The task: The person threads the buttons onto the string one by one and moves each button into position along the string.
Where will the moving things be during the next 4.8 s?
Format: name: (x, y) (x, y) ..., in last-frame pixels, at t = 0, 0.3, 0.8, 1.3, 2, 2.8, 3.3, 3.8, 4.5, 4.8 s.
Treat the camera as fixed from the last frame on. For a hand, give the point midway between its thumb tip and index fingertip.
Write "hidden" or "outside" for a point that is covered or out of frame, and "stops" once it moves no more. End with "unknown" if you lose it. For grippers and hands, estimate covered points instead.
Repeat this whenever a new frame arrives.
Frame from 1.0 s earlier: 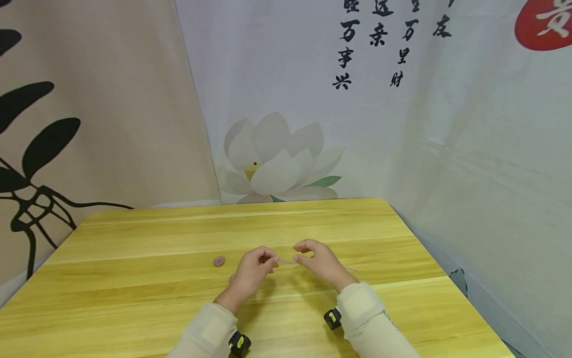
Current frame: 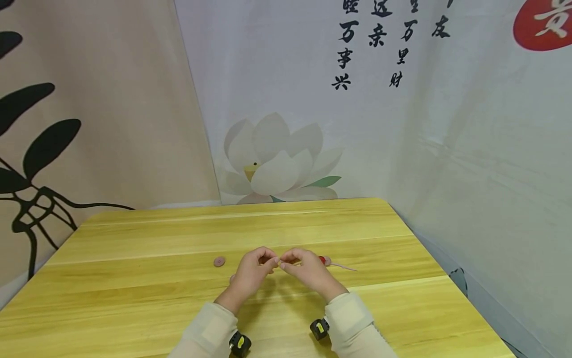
left hand: (273, 259) (273, 261) (273, 262) (267, 259) (247, 247) (234, 255) (236, 266) (236, 274) (233, 282) (233, 283)

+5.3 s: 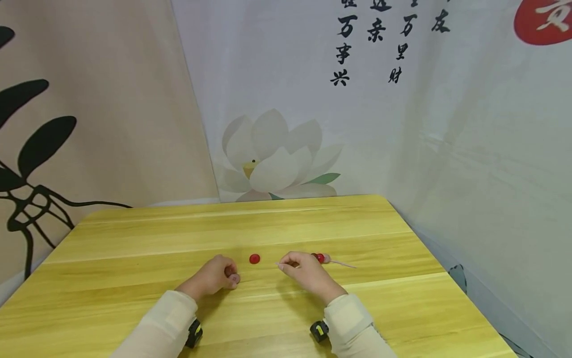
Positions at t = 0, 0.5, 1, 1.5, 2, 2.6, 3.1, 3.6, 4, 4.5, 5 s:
round pink button: (235, 278) (236, 279) (238, 278) (238, 275) (239, 268) (242, 261) (252, 258) (263, 259) (267, 259) (272, 261) (273, 261)
left hand: (232, 281) (233, 282) (234, 280) (235, 276) (237, 268) (239, 262) (248, 260) (260, 261) (264, 262) (268, 263) (269, 263)

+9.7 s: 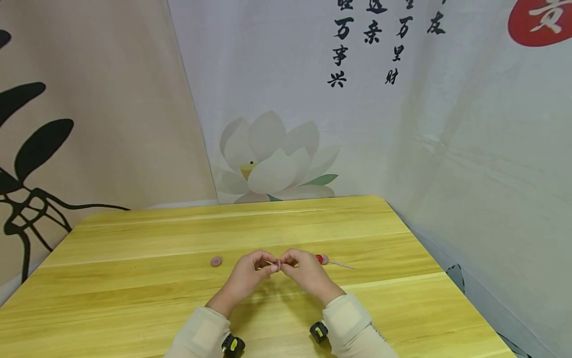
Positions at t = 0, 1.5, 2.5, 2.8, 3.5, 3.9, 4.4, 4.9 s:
thin pink string: (333, 263) (333, 263) (333, 263) (333, 263) (297, 262) (298, 259) (288, 256) (291, 255)
round pink button: (278, 265) (276, 264) (279, 264) (281, 263) (286, 260) (290, 257) (297, 254) (301, 254)
right hand: (274, 266) (269, 265) (270, 266) (273, 264) (279, 261) (282, 257) (288, 254) (293, 255)

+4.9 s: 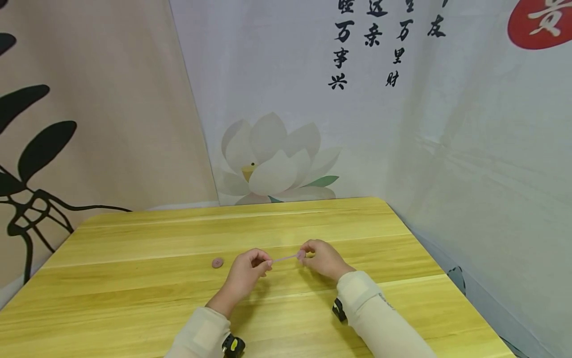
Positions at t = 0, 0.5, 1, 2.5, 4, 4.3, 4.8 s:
thin pink string: (291, 257) (292, 259) (293, 260) (288, 262) (333, 264) stops
left hand: (267, 262) (265, 263) (266, 262) (266, 262) (268, 263) (268, 264) (256, 254)
right hand: (293, 257) (295, 259) (297, 262) (285, 259) (269, 266) stops

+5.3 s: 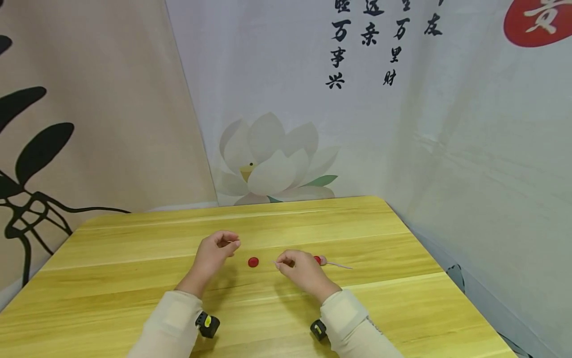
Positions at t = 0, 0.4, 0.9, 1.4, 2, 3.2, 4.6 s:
round pink button: (216, 263) (216, 263) (216, 263) (216, 263) (217, 262) (218, 262) (248, 250)
left hand: (234, 240) (227, 239) (215, 242) (211, 246) (214, 258) (215, 263) (244, 251)

